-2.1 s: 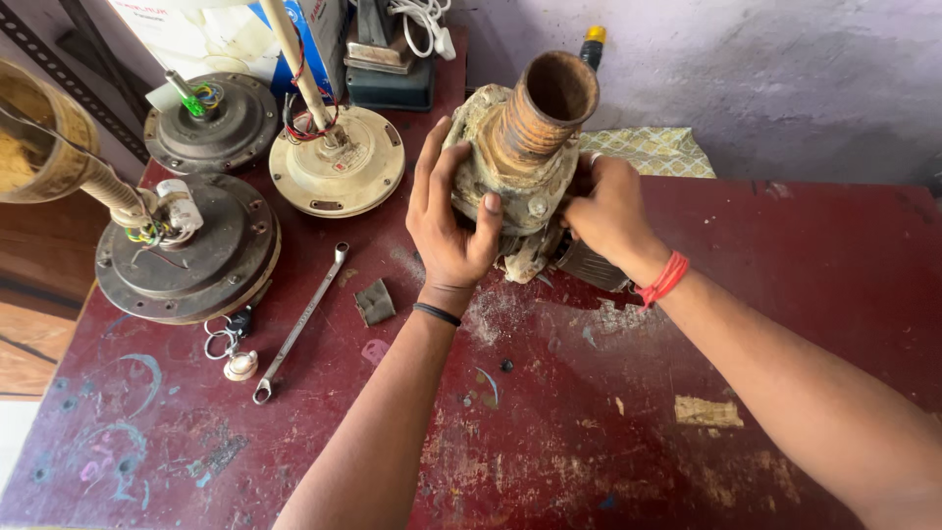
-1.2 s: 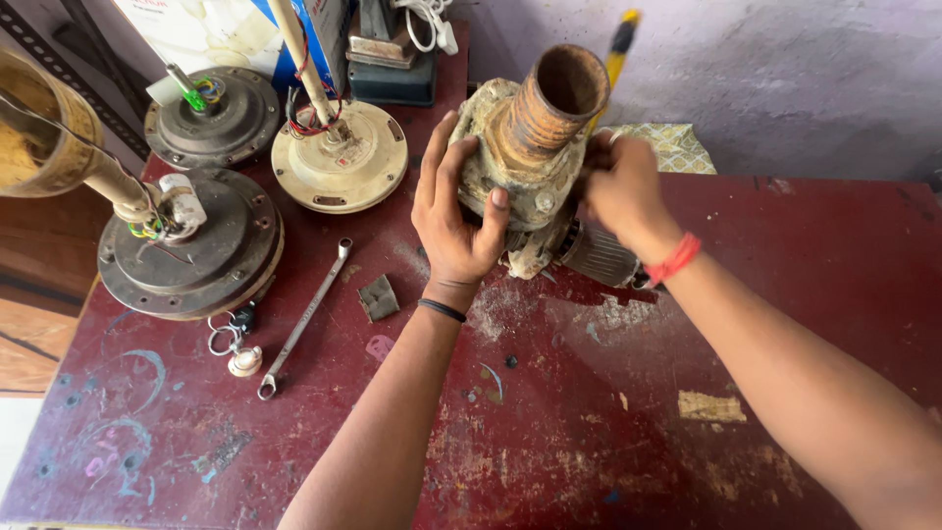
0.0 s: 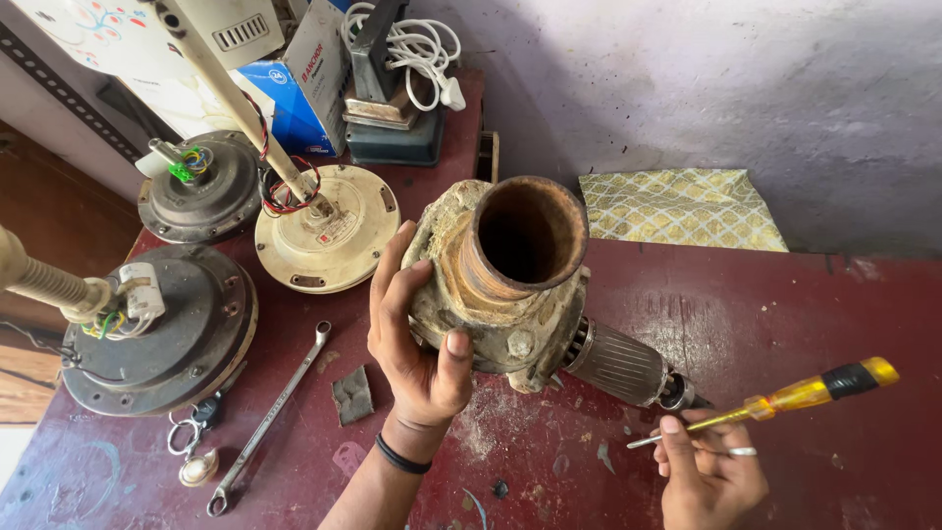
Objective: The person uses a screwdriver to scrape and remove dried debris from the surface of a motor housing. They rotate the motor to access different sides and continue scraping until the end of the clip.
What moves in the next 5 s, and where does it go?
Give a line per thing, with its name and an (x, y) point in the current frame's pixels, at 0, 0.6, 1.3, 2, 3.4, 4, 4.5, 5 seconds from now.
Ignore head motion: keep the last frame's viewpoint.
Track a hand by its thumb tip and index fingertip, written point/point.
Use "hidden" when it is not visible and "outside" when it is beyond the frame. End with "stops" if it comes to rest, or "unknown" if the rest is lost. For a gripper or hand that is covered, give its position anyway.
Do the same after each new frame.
yellow screwdriver with black tape: (765, 406) (729, 393) (773, 322) (643, 191) (660, 190) (641, 189) (622, 199) (616, 202)
right hand: (672, 422)/(686, 415) (649, 421)/(663, 414) (655, 345)/(665, 341) (583, 251)/(589, 253) (586, 255)/(589, 253) (588, 250)/(584, 253) (585, 270)/(576, 260) (584, 274)/(572, 259)

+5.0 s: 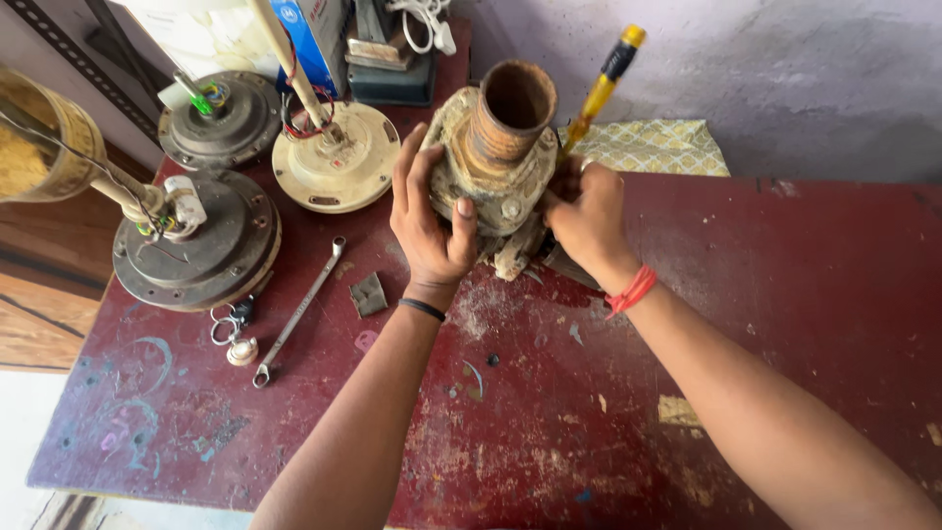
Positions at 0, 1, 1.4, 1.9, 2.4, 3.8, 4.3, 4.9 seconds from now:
rusty pump motor housing with rotor: (500, 194) (499, 195) (500, 193) (501, 193) (504, 189) (506, 183) (508, 181) (517, 162)
yellow screwdriver with black tape: (583, 124) (592, 299) (566, 310) (537, 312) (539, 287) (669, 377) (632, 373) (628, 381)
left hand: (464, 191)/(434, 139) (465, 190)/(433, 138) (464, 192)/(431, 138) (466, 191)/(433, 136) (466, 192)/(434, 137) (470, 195)/(437, 145) (473, 191)/(442, 145) (504, 117)/(472, 77)
right hand: (558, 184)/(549, 173) (526, 245)/(539, 259) (518, 241)/(534, 256) (512, 229)/(523, 250) (519, 223)/(529, 235) (604, 336)/(612, 339) (597, 329)/(603, 326) (589, 322)/(586, 326)

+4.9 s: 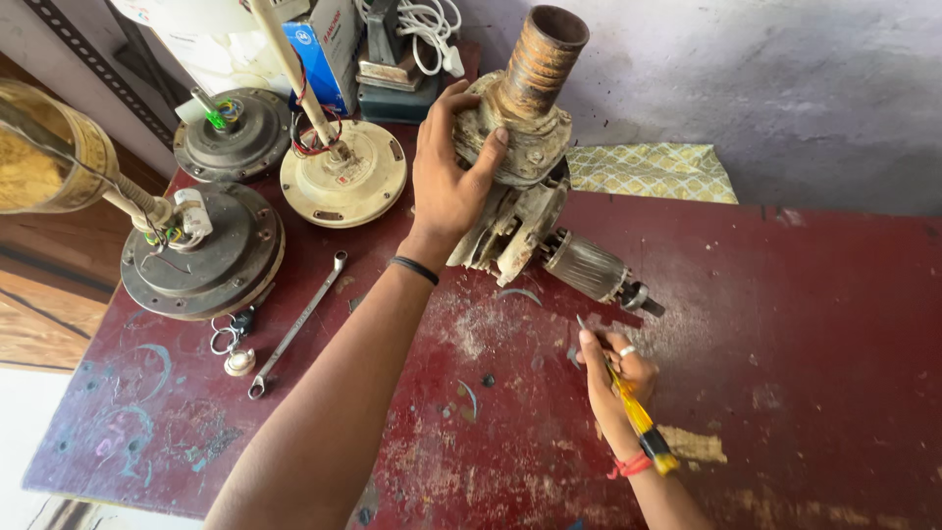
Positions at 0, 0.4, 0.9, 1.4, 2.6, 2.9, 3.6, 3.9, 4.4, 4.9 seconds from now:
yellow screwdriver with black tape: (626, 395) (613, 387) (633, 364) (565, 277) (558, 284) (533, 283) (529, 294) (534, 289) (548, 256) (543, 299)
left hand: (504, 133)/(474, 96) (485, 194)/(431, 138) (471, 195)/(411, 126) (534, 111)/(506, 77) (519, 105)/(501, 76) stops
right hand: (587, 335)/(584, 339) (570, 320)/(567, 306) (580, 297)/(565, 277) (527, 225)/(533, 223) (534, 226)/(539, 233) (516, 228)/(523, 235) (519, 221)/(528, 231) (521, 216)/(534, 235) (526, 217)/(537, 230) (515, 228)/(524, 242)

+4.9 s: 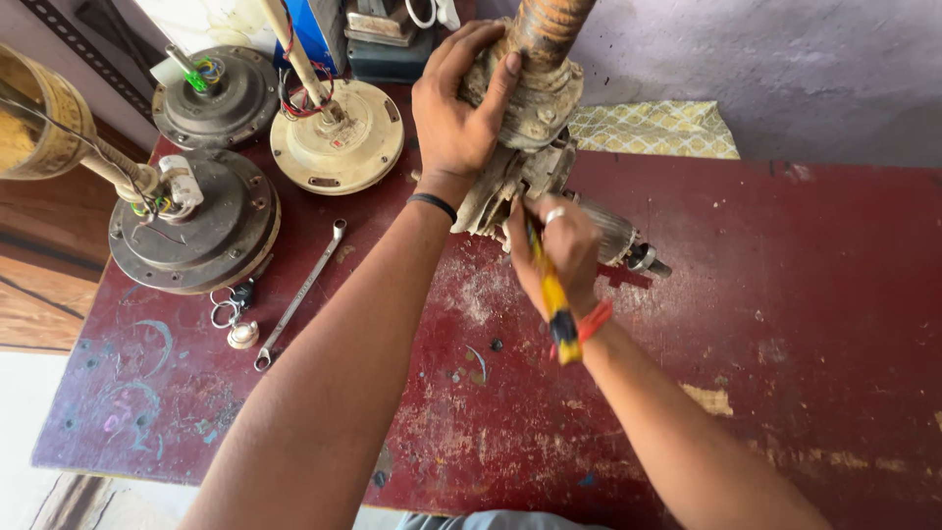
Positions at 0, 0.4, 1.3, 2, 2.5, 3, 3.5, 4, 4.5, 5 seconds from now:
yellow screwdriver with black tape: (543, 268) (540, 242) (558, 230) (528, 264) (539, 243) (554, 242) (555, 271) (582, 255) (559, 273) (561, 257)
right hand: (514, 194)/(523, 209) (517, 191)/(524, 202) (526, 198)/(532, 206) (513, 189)/(523, 200) (520, 193)/(526, 205) (519, 187)/(525, 199) (513, 195)/(522, 206) (526, 208)/(530, 210) (502, 238)/(509, 234) (507, 207)/(518, 217)

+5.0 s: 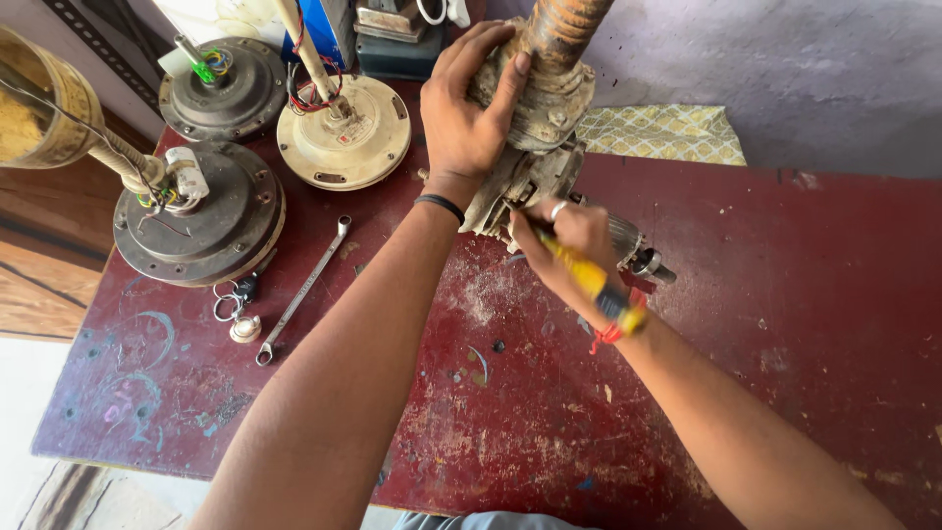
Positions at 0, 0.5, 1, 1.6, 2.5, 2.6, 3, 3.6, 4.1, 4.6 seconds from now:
yellow screwdriver with black tape: (571, 262) (578, 266) (566, 252) (571, 238) (543, 267) (543, 284) (561, 230) (581, 215) (617, 230) (629, 230)
right hand: (518, 210)/(529, 220) (533, 210)/(540, 216) (529, 197)/(536, 203) (531, 189)/(534, 199) (518, 202)/(527, 216) (513, 208)/(520, 215) (525, 193)/(526, 197) (540, 173)/(541, 173) (572, 187)/(583, 200) (574, 167)/(579, 180)

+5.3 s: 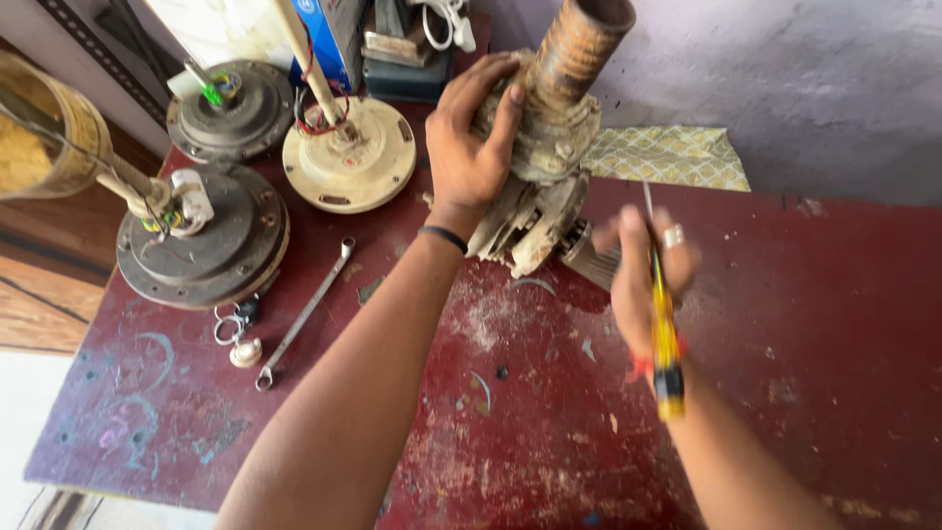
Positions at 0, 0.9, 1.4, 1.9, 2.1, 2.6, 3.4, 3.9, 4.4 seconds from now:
rusty pump motor housing with rotor: (533, 180) (539, 169) (531, 186) (484, 240) (468, 288) (471, 310) (482, 254) (489, 261) (490, 261)
yellow screwdriver with black tape: (661, 300) (628, 377) (633, 378) (617, 275) (603, 263) (617, 248) (624, 210) (685, 287) (590, 326)
left hand: (518, 83)/(511, 57) (504, 93)/(509, 67) (475, 141)/(487, 104) (378, 261)/(373, 196) (323, 319)/(348, 273) (342, 339)/(365, 300) (387, 287)/(398, 247) (395, 261)/(386, 227) (509, 176)/(499, 162)
right hand: (632, 209)/(618, 226) (608, 329)/(608, 345) (615, 302)/(615, 314) (570, 211)/(585, 193) (551, 208)/(550, 213) (553, 212)/(547, 221) (564, 200)/(568, 184) (637, 204)/(613, 190) (541, 256)/(545, 247)

